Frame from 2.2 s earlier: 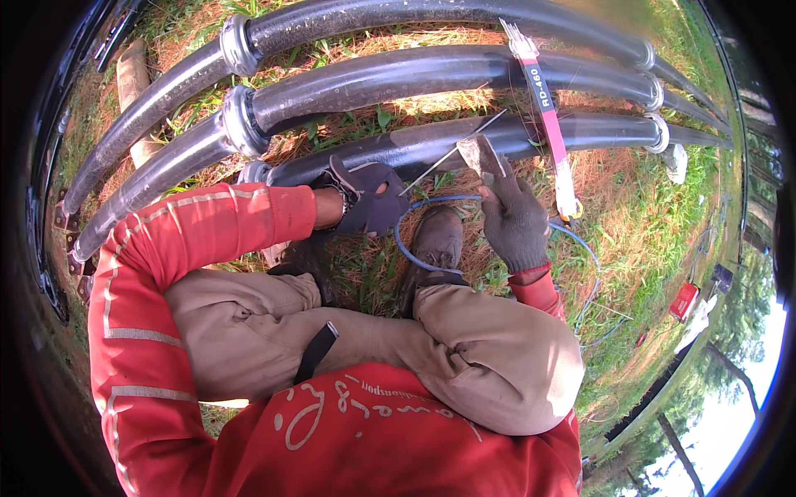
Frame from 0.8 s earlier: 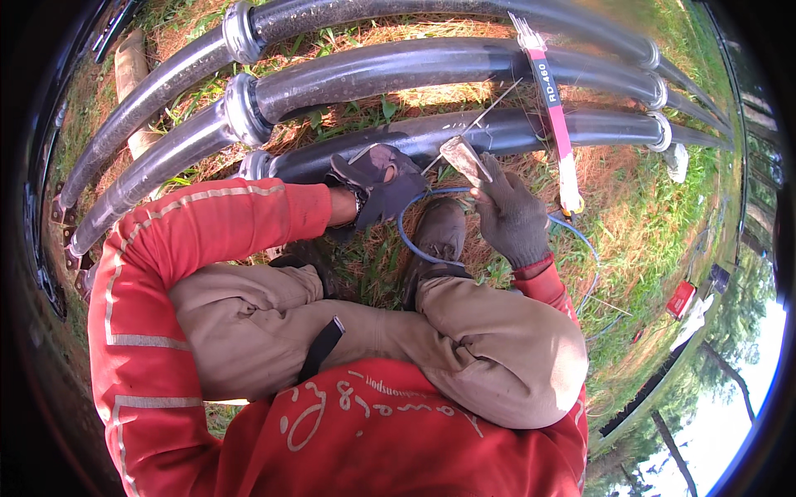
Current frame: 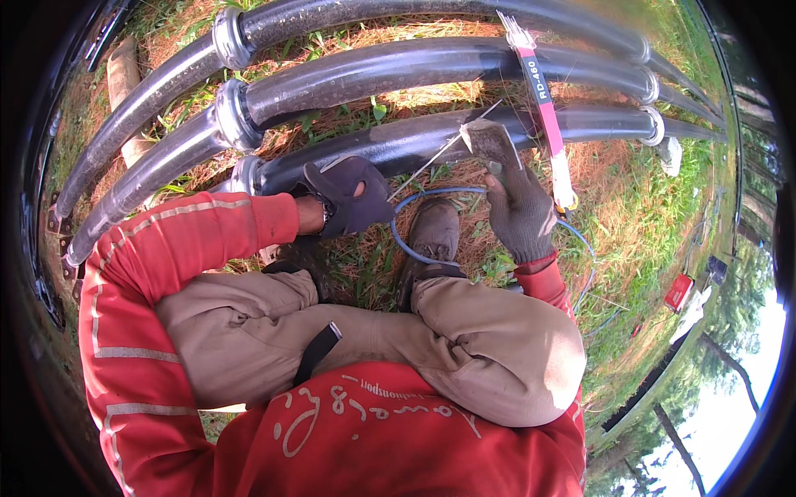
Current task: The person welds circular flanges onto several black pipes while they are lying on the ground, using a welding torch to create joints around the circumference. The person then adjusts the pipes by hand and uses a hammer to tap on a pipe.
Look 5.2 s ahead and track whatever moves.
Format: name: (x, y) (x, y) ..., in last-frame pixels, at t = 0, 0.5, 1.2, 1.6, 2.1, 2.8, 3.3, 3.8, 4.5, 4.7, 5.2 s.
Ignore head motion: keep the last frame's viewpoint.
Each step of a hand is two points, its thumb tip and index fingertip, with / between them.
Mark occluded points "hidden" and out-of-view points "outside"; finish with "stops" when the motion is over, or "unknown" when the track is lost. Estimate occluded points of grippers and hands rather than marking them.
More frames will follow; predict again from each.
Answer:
hammer with green handle: (498, 154) (506, 148) (507, 140) (502, 148) (493, 155) (474, 166) (494, 146) (491, 149) (502, 145) (506, 142) (520, 137)
thin welding rod: (444, 150) (421, 167) (413, 167) (421, 162) (451, 142) (467, 134) (445, 138) (443, 152) (425, 160) (427, 162) (438, 162)
left hand: (338, 229)/(334, 223) (350, 217)/(342, 213) (336, 224)/(333, 214) (357, 207)/(352, 199) (386, 189)/(379, 185) (392, 187)/(390, 175) (376, 196)/(372, 187) (366, 209)/(356, 205) (362, 210)/(354, 205) (362, 214)/(355, 210) (353, 215)/(342, 208)
right hand: (490, 178)/(499, 143) (496, 171)/(506, 140) (504, 166)/(512, 149) (495, 175)/(506, 139) (483, 180)/(497, 142) (470, 190)/(480, 151) (481, 179)/(494, 143) (483, 178)/(494, 140) (498, 174)/(510, 143) (505, 169)/(512, 150) (517, 163)/(529, 137)

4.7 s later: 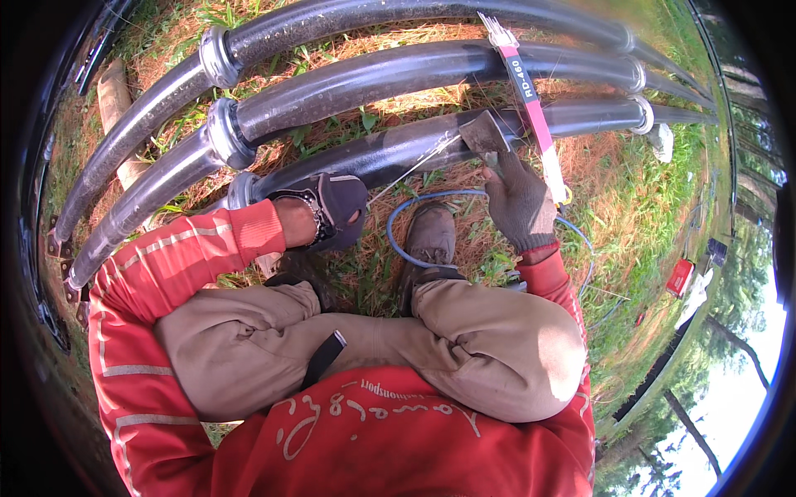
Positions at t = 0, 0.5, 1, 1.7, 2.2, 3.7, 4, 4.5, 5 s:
hammer with green handle: (490, 144) (504, 138) (484, 152) (468, 162) (456, 173) (460, 258) stops
thin welding rod: (414, 169) (425, 168) (418, 169) (434, 149) (435, 138) (495, 70) (491, 71) (479, 95) (423, 101)
left hand: (354, 225)/(347, 222) (345, 226)/(334, 220) (349, 227)/(339, 221) (366, 201)/(367, 190) (356, 210)/(353, 190) (454, 225)/(466, 191) (474, 216)/(486, 181) (455, 209)/(470, 173) (424, 194)/(451, 160)
right hand: (491, 170)/(497, 151) (503, 164)/(513, 137) (478, 181)/(489, 144) (465, 189)/(476, 153) (459, 201)/(464, 167) (501, 178)/(492, 173) (505, 175)/(501, 169) (485, 181)/(486, 175) (490, 198)/(484, 181)

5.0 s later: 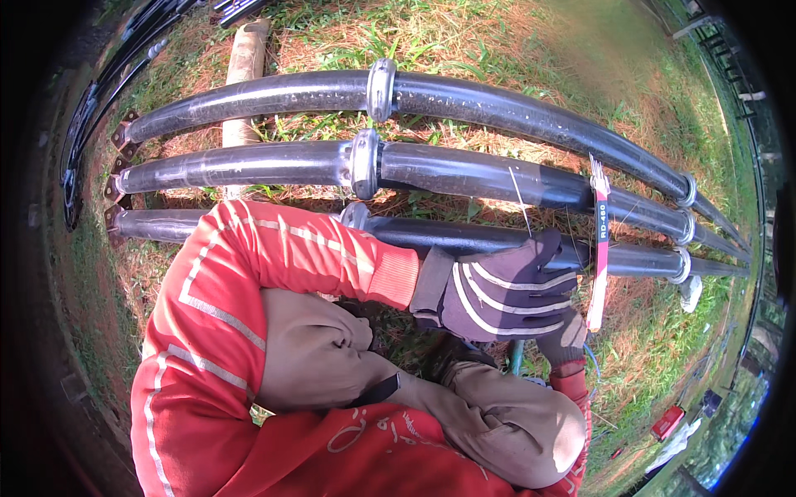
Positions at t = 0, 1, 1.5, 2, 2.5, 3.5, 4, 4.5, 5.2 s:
hammer with green handle: (516, 355) (522, 324) (575, 269) (559, 268) (550, 273) (543, 276) (550, 275) (564, 269) (564, 264)
thin welding rod: (524, 211) (501, 256) (504, 257) (499, 256) (508, 254) (510, 255) (508, 255) (495, 260) (486, 258)
left hand: (505, 288)/(534, 269) (430, 271)/(431, 276) (425, 276)/(426, 280) (410, 279)/(412, 283) (421, 277)/(423, 280) (424, 273)/(429, 278) (437, 267)/(443, 272) (437, 275)/(440, 276) (420, 260)/(422, 271)
right hand: (542, 306)/(542, 291) (505, 337)/(518, 330) (556, 291)/(569, 276) (544, 290)/(553, 274) (538, 295)/(554, 268) (532, 297)/(547, 273) (536, 297)/(551, 274) (547, 297)/(560, 279) (549, 292)/(561, 271)

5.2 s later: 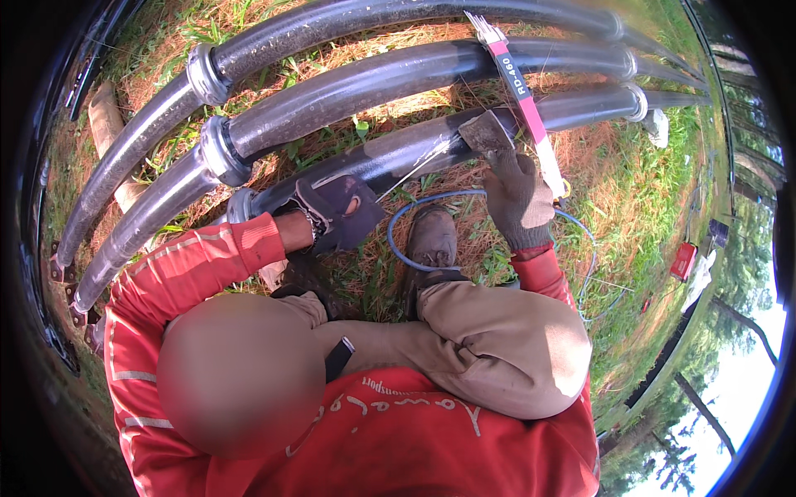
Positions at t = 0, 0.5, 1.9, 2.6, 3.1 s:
hammer with green handle: (493, 145) (478, 162) (476, 250) stops
thin welding rod: (415, 170) (417, 176) (460, 90) (465, 108) (492, 119)
left hand: (347, 204)/(357, 213) (365, 203)/(371, 207) (416, 202)/(422, 181) (317, 193)/(384, 207) (377, 245)/(384, 230)
right hand: (493, 181)/(497, 153) (484, 189)/(491, 155) (479, 207)/(474, 191) (500, 177)/(493, 167) (512, 181)/(509, 176)

